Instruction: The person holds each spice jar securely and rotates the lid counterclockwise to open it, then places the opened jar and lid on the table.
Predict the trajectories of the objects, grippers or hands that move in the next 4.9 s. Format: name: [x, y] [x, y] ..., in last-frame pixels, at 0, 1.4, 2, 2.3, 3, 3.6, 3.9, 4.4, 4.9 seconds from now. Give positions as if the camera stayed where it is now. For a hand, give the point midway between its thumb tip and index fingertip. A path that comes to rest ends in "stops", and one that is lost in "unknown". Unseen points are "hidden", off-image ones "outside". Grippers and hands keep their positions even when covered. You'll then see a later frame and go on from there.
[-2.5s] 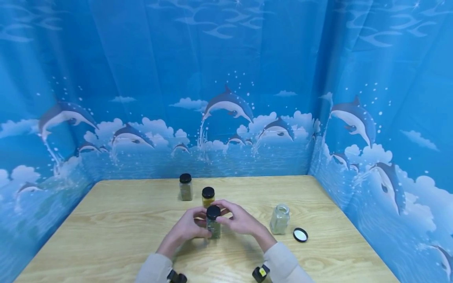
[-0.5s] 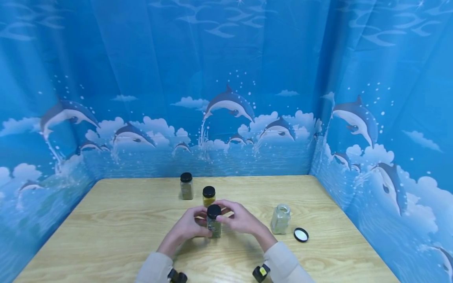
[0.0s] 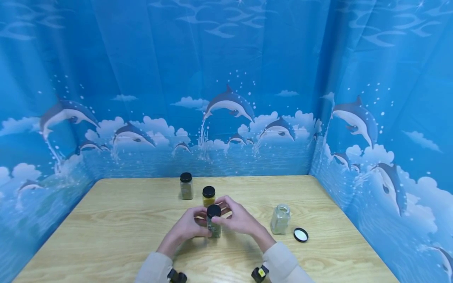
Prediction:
glass jar of green herbs: [214, 225] [214, 225] [214, 225] [214, 225] [214, 225] [214, 225] [214, 224] [215, 223] [225, 219]
black lid of the green herb jar: [214, 210] [214, 210] [213, 210] [214, 210] [214, 210] [216, 208] [220, 205] [226, 202] [245, 208]
left hand: [212, 226] [212, 226] [212, 226] [212, 226] [212, 226] [212, 226] [212, 226] [212, 226] [223, 221]
right hand: [213, 211] [213, 213] [212, 211] [213, 212] [213, 211] [214, 209] [219, 207] [223, 205] [242, 209]

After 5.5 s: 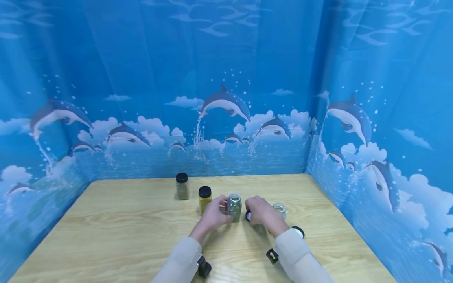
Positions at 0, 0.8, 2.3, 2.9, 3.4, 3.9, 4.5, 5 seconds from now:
glass jar of green herbs: [234, 209] [240, 204] hidden hidden [240, 201] stops
glass jar of yellow spice: [205, 204] [205, 204] [205, 204] [204, 206] [205, 214] [206, 223] stops
black lid of the yellow spice jar: [205, 192] [205, 192] [205, 192] [203, 193] [204, 200] [206, 208] stops
left hand: [232, 212] [237, 205] [201, 201] [203, 204] [204, 212] [204, 221] stops
right hand: [251, 218] [252, 224] [218, 204] [218, 205] [218, 208] [215, 212] [208, 216] [205, 213]

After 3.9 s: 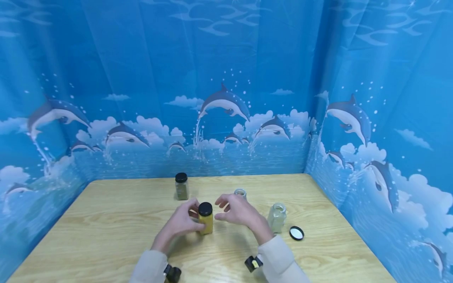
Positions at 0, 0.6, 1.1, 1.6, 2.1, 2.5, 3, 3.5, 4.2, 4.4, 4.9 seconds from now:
right hand: [214, 212] [208, 217] [205, 214] [203, 214] [204, 213] [203, 214] [204, 213] stops

